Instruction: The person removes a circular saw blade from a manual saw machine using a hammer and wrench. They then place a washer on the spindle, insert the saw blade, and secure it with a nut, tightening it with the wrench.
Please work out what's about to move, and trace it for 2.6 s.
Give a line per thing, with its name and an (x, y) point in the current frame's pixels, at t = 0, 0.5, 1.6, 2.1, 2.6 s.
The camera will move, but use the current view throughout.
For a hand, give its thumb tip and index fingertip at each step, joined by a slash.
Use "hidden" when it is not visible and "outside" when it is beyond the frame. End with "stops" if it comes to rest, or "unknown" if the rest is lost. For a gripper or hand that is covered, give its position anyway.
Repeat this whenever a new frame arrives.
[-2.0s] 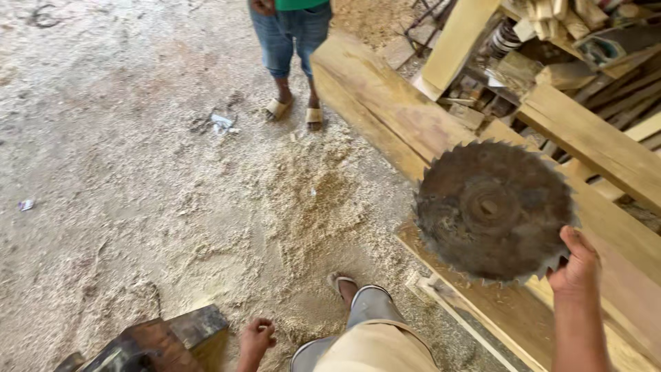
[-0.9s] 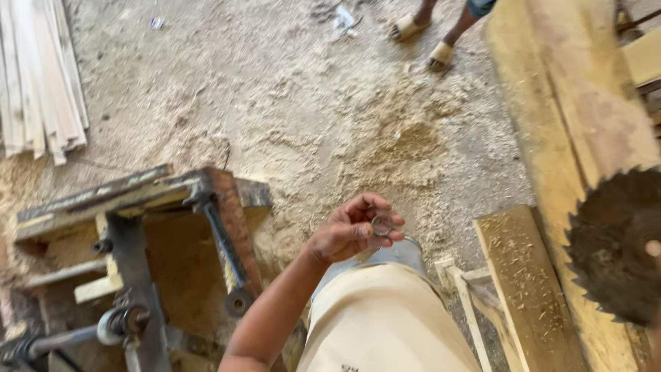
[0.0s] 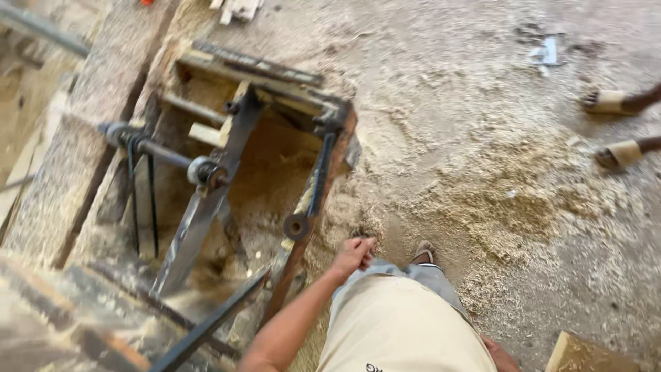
small metal ring: (408, 231) (354, 208) (353, 211) (356, 219) hidden
left hand: (374, 239)/(373, 250) (364, 215)/(348, 186) (361, 221)/(353, 190) (365, 218)/(355, 194) (374, 229)/(371, 228)
right hand: (459, 325)/(455, 317) (468, 283)/(467, 273) (460, 302)/(457, 291) (531, 333)/(519, 325) outside

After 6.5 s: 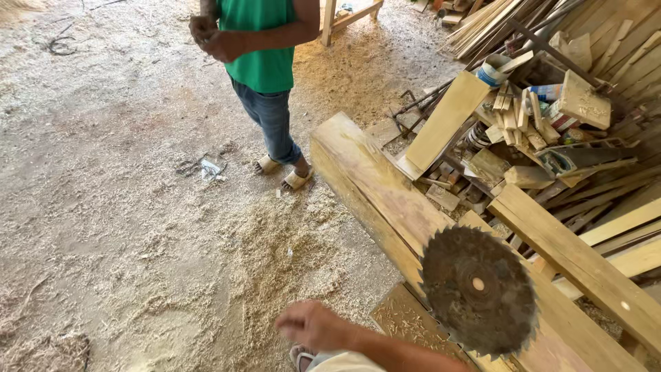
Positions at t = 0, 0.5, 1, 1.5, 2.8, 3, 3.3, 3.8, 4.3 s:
left hand: (246, 359)/(236, 351) outside/(229, 371) outside outside outside outside outside outside outside
right hand: (287, 330)/(280, 328) outside outside outside (280, 141)/(276, 131) (251, 195)/(257, 182) (272, 260)/(279, 244) (276, 354)/(272, 341) outside

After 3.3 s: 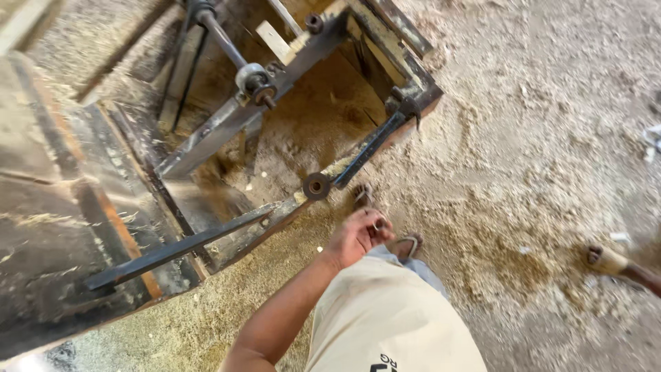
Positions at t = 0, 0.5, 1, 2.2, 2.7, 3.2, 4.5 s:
small metal ring: (379, 224) (338, 167) (290, 139) (277, 107) (271, 102) stops
claw hammer: (379, 136) (379, 136) (379, 136) (388, 124) (320, 53) (303, 69) (293, 52)
left hand: (373, 215)/(377, 216) (329, 161)/(341, 158) (279, 138)/(296, 132) (279, 104)/(271, 106) (277, 96)/(268, 101) (276, 93)/(270, 100) (280, 95)/(273, 102)
right hand: (580, 302)/(600, 307) (459, 290)/(467, 282) (436, 222)/(444, 215) (396, 113)/(401, 119) (344, 66)/(344, 59) (329, 86)/(323, 75) (320, 68)/(315, 58)

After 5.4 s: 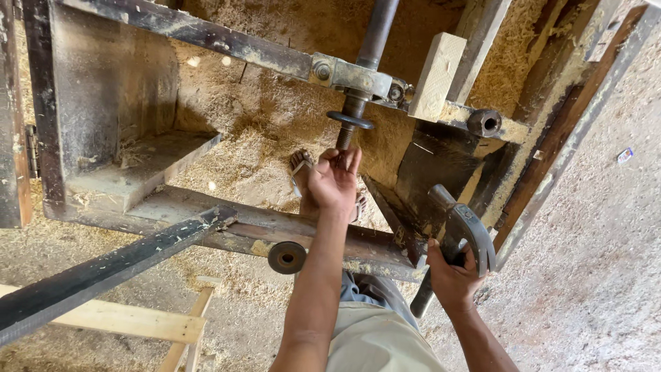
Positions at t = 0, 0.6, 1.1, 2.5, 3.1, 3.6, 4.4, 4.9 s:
claw hammer: (454, 243) (456, 249) (457, 262) (440, 262) (435, 259) (426, 255) (419, 254) (417, 250)
round flange washer: (350, 120) (347, 134) (282, 100) (260, 54) stops
left hand: (331, 159)/(335, 151) (343, 133)/(350, 127) (304, 110)/(242, 62) (351, 157)/(323, 123) (354, 147)/(324, 119) (354, 146)/(328, 121) (344, 151)/(334, 139) (343, 147)/(338, 140)
right hand: (433, 243)/(442, 238) (435, 247)/(441, 245) (436, 260)/(447, 249) (418, 267)/(427, 258) (415, 263)/(422, 253) (407, 257)/(412, 247) (403, 258)/(406, 252) (400, 254)/(404, 247)

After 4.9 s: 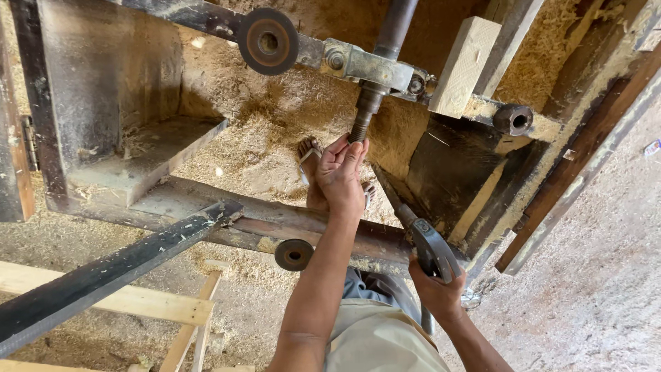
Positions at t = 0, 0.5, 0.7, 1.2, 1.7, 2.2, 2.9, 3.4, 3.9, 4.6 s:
small metal ring: (355, 144) (355, 145) (356, 141) (358, 135) (359, 133) (360, 124) (360, 128) (360, 119) (362, 125) (361, 124)
left hand: (357, 145)/(351, 137) (357, 144)/(351, 135) (357, 144)/(352, 138) (359, 139)/(353, 131) (358, 141)/(355, 135) (361, 133)/(356, 123) (368, 135)/(356, 132) (369, 132)/(355, 122) (372, 131)/(357, 126) (371, 130)/(353, 121)
right hand: (413, 259)/(417, 253) (410, 257)/(415, 251) (409, 256)/(414, 249) (408, 253)/(413, 243) (403, 257)/(409, 248) (403, 259)/(409, 251) (406, 256)/(413, 250) (410, 254)/(415, 248) (408, 252)/(416, 242) (407, 269)/(413, 266)

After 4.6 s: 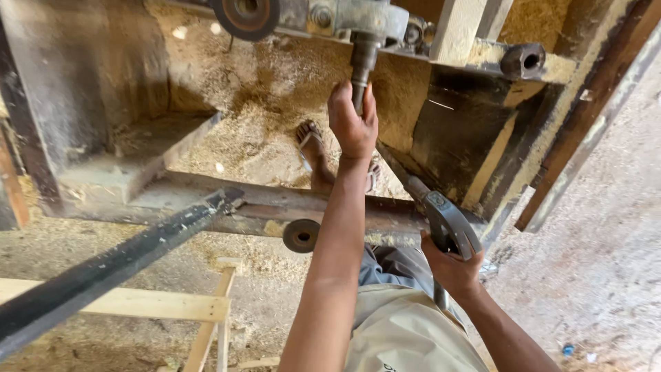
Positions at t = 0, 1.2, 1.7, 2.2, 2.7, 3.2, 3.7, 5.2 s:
claw hammer: (447, 229) (456, 248) (449, 239) (433, 203) (432, 196) (419, 140) (427, 126) (420, 126)
left hand: (370, 90)/(349, 82) (354, 84)/(368, 85) (353, 78)/(369, 88) (352, 78)/(367, 86) (351, 79)/(372, 81) (370, 103)/(349, 78) (378, 87)/(358, 79) (373, 95)/(369, 92)
right hand: (424, 236)/(431, 232) (434, 254)/(445, 247) (428, 248)/(433, 242) (417, 214)/(426, 212) (412, 208)/(416, 197) (404, 149)/(411, 130) (413, 138)/(419, 121) (406, 139)/(414, 127)

